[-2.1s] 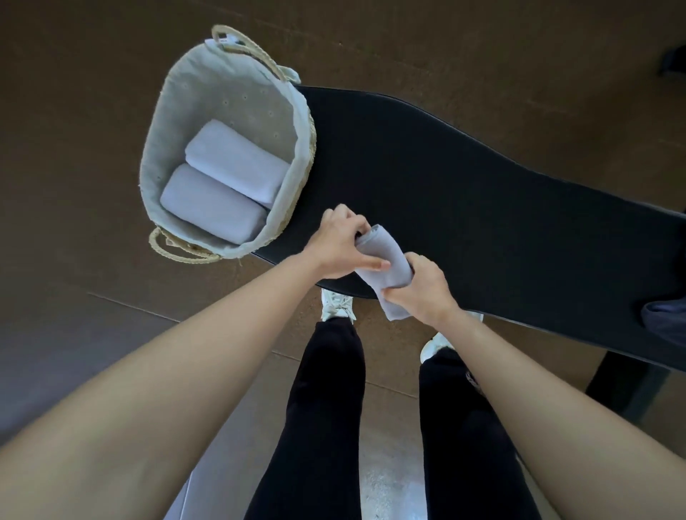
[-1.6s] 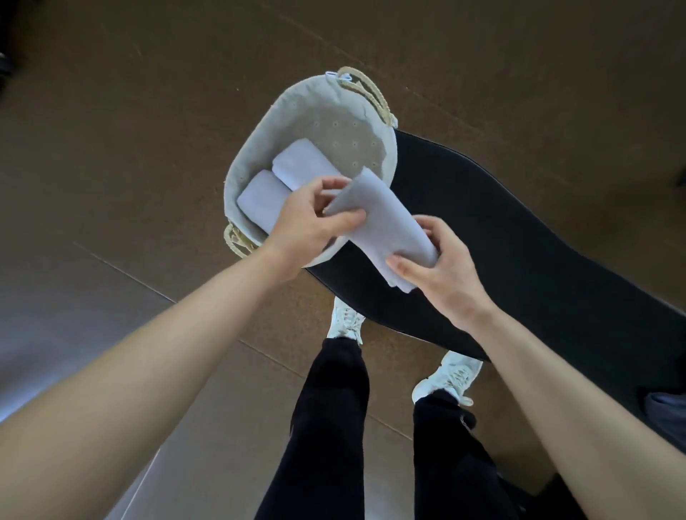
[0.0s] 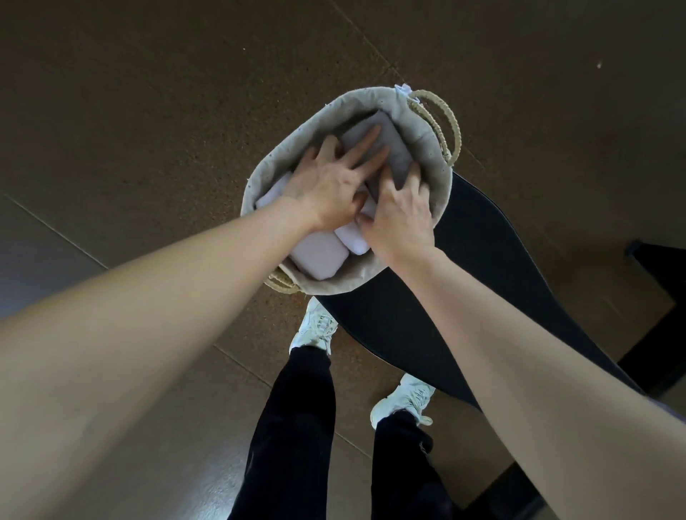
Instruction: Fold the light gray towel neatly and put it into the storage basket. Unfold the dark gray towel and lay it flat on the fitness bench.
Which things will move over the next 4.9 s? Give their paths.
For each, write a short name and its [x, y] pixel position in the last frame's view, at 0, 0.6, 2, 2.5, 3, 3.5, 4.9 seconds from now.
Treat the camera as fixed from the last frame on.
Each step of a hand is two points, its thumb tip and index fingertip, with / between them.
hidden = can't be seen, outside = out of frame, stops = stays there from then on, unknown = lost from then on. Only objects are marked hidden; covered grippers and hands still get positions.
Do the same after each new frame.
dark purple-gray towel: [671, 500] [671, 500] outside outside outside outside [550, 379]
left hand: [366, 192]/[387, 143] [374, 236]/[382, 205] [639, 477]/[631, 474] [662, 502]/[660, 493] outside/[682, 489] outside [403, 370]/[407, 363]
right hand: [360, 208]/[387, 164] [426, 277]/[429, 262] [658, 478]/[673, 478] outside outside outside [535, 478]/[525, 460]

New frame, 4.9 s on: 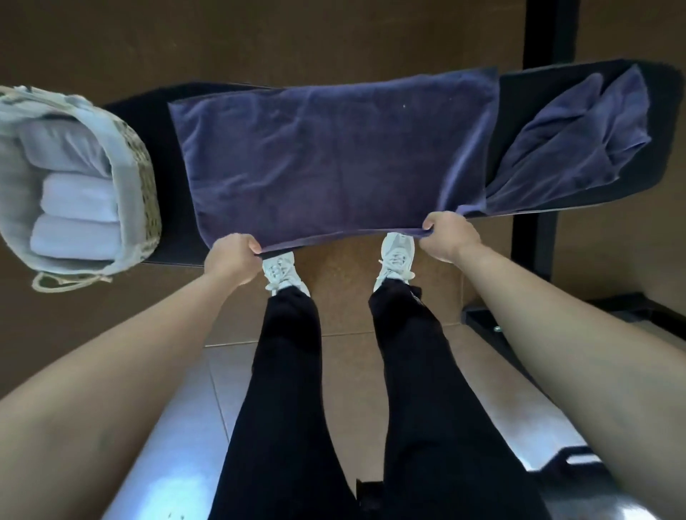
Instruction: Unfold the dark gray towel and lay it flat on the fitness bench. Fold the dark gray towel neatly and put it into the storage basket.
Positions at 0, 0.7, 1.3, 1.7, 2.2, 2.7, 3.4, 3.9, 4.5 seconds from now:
dark purple-gray towel: [341, 161] [337, 161] [332, 160] [335, 161] [335, 161] [343, 160] [341, 160] [330, 159] [278, 170]
left hand: [247, 258]/[259, 250] [227, 207]/[189, 192] [226, 243]/[216, 237] [226, 237]/[220, 227] [326, 222]/[302, 162] [338, 213]/[320, 160] [478, 206]/[469, 206] [435, 204]/[440, 206] [280, 233]/[283, 228]
right hand: [432, 240]/[425, 234] [314, 208]/[300, 161] [302, 224]/[277, 171] [302, 213]/[284, 163] [458, 188]/[499, 162] [488, 191]/[493, 192] [475, 187]/[478, 190] [472, 97]/[475, 102] [287, 108]/[291, 104]

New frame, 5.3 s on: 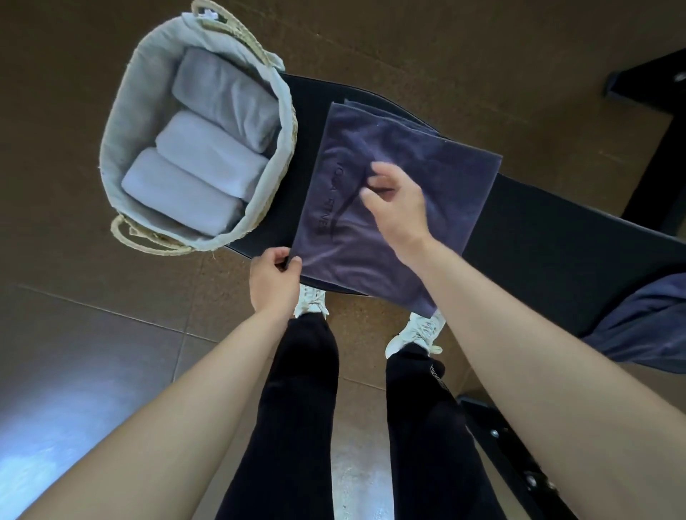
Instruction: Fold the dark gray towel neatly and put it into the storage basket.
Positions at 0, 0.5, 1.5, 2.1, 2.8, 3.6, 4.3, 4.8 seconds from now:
dark purple-gray towel: [386, 204] [395, 209] [416, 244] [418, 215] [418, 202] [426, 238] [383, 225] [376, 231]
left hand: [297, 257]/[290, 251] [312, 253]/[304, 255] [312, 294]/[323, 294] [344, 207]/[338, 206] [380, 191]/[367, 163] [406, 268]/[418, 199] [375, 202]/[381, 212] [347, 209]/[345, 203]
right hand: [365, 194]/[372, 170] [440, 279]/[445, 283] [486, 324]/[490, 300] [496, 230]/[496, 231] [489, 210]/[513, 202] [484, 253]/[489, 256] [375, 246]/[386, 208] [393, 268]/[393, 241]

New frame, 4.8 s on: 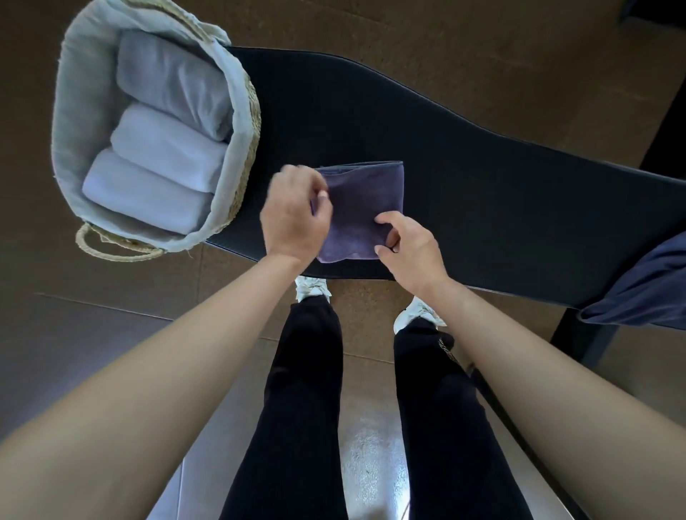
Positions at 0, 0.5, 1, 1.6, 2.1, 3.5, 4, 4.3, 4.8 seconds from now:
dark purple-gray towel: [357, 211] [356, 206] [352, 204] [340, 207] [348, 216] [141, 197] [147, 198] [152, 191] [152, 191]
left hand: [321, 193]/[318, 186] [354, 240]/[358, 174] [373, 241]/[338, 158] [306, 211]/[316, 171] [337, 219]/[324, 165] [101, 185]/[68, 176] [108, 198]/[87, 182] [133, 215]/[109, 184] [140, 210]/[114, 172]
right hand: [380, 249]/[377, 220] [385, 248]/[383, 196] [368, 241]/[375, 201] [351, 256]/[346, 209] [357, 248]/[370, 209] [156, 213]/[165, 177] [168, 223]/[160, 203] [178, 229]/[166, 208] [175, 228]/[164, 208]

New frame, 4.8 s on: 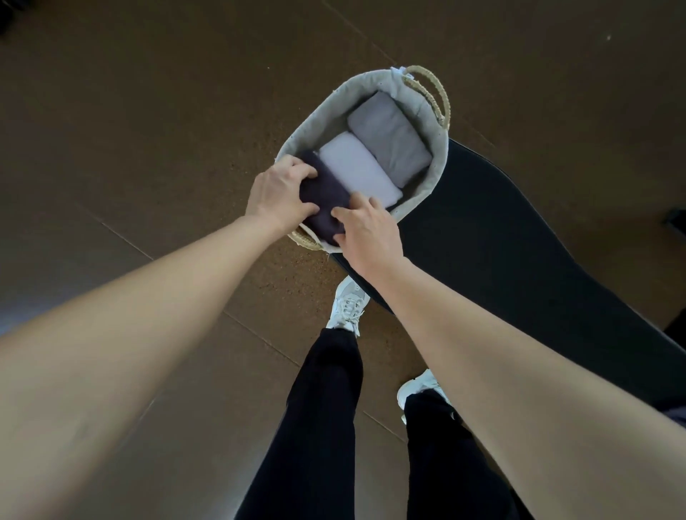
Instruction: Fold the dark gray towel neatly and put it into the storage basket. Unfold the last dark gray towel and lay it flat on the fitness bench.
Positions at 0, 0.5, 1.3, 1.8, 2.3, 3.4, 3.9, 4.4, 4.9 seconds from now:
dark purple-gray towel: [645, 441] [645, 441] [645, 441] [667, 429] outside outside [671, 338] outside outside
left hand: [317, 209]/[312, 174] [367, 265]/[376, 252] [637, 439]/[641, 436] [664, 463]/[654, 449] [663, 486]/[661, 481] outside [608, 325]/[611, 306] outside outside
right hand: [338, 234]/[335, 216] [408, 311]/[402, 296] [662, 481]/[685, 476] [666, 460]/[668, 462] outside outside outside outside outside

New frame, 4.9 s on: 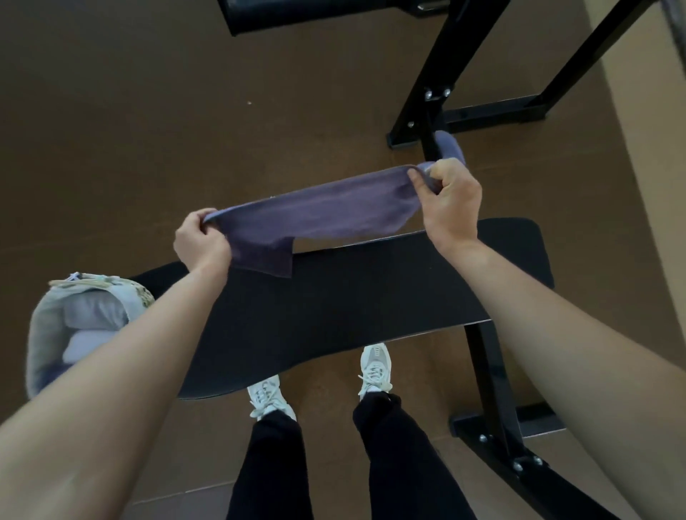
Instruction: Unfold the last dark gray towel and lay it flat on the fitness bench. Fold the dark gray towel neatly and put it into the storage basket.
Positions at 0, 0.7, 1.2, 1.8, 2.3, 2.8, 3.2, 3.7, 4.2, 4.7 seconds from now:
dark purple-gray towel: [322, 214] [321, 297] [325, 302] [323, 293] [322, 296] [317, 296] [315, 297] [329, 306] [309, 305] [276, 314]
left hand: [206, 228]/[215, 214] [236, 365]/[238, 366] [274, 347]/[265, 323] [262, 310]/[239, 280] [370, 343]/[373, 326] [418, 314]/[412, 313] [403, 319]/[405, 325] [420, 348]/[415, 359] [346, 354]/[351, 353] [260, 356]/[251, 379]
right hand: [415, 171]/[427, 188] [397, 350]/[403, 351] [412, 326]/[417, 312] [397, 291]/[403, 260] [436, 309]/[447, 300] [407, 337]/[411, 328] [423, 309]/[418, 320] [437, 278]/[434, 276] [380, 264]/[377, 260] [273, 272]/[272, 278]

